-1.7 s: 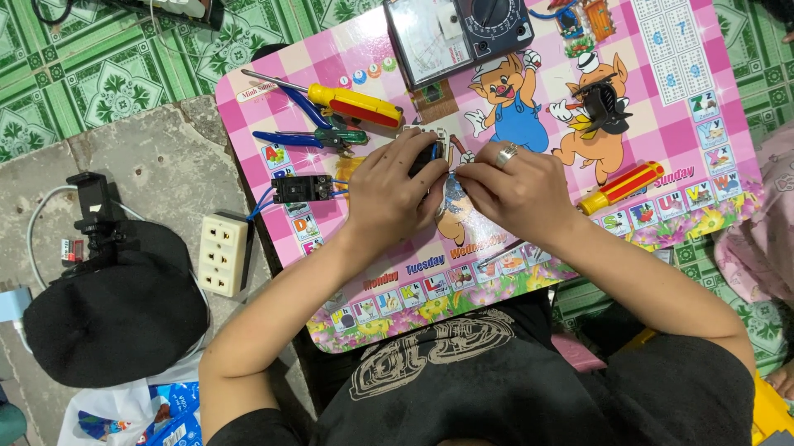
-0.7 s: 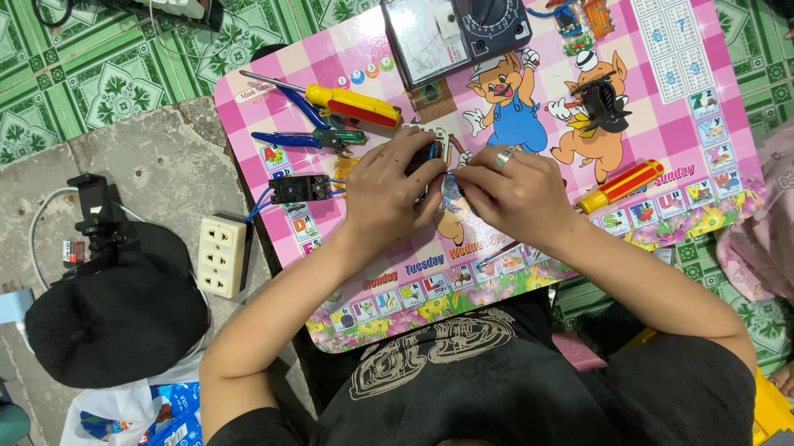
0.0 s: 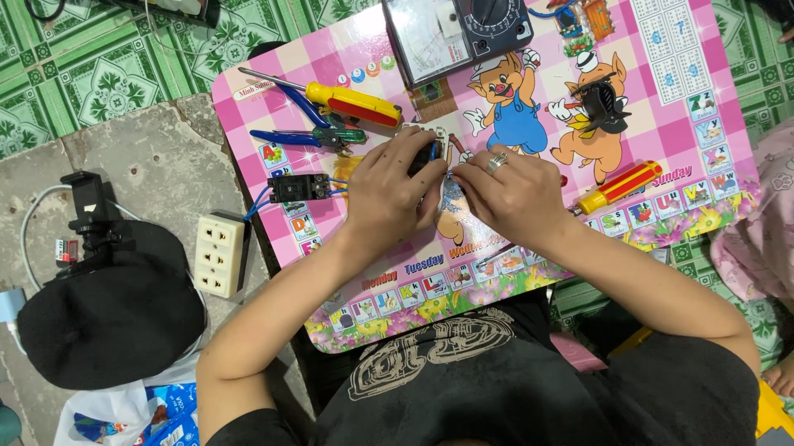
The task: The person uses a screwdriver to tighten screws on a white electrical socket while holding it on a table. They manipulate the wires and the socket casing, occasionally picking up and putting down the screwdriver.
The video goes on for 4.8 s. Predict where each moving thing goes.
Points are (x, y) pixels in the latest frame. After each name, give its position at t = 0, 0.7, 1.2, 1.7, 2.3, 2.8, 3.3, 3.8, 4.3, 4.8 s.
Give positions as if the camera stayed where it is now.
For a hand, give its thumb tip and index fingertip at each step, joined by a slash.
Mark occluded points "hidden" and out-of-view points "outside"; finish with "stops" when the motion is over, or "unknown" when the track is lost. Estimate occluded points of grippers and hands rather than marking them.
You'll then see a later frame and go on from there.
right hand: (461, 168)/(459, 171) (462, 173)/(456, 171) (465, 189)/(461, 163) (501, 178)/(496, 168) (492, 186)/(496, 177) (487, 192)/(494, 182) (491, 192)/(498, 181) (483, 192)/(487, 177) (490, 188)/(493, 177) (483, 187)/(488, 177)

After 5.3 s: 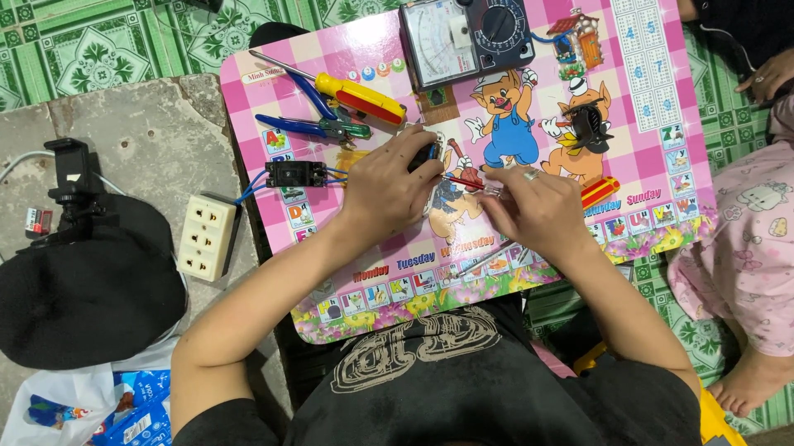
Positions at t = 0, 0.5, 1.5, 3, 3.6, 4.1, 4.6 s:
right hand: (483, 191)/(488, 174) (480, 190)/(485, 182) (483, 189)/(488, 181) (474, 192)/(481, 182) (474, 191)/(479, 181) (471, 185)/(477, 179) (470, 187)/(471, 180)

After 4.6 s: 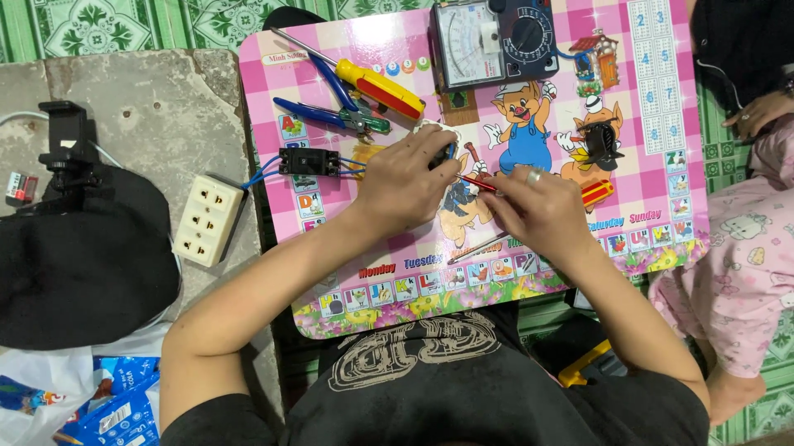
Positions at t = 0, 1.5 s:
small red and clear tester screwdriver: (491, 187) (522, 149)
left hand: (457, 169)/(453, 167) (461, 161)/(458, 131)
right hand: (486, 192)/(488, 185) (534, 162)/(543, 136)

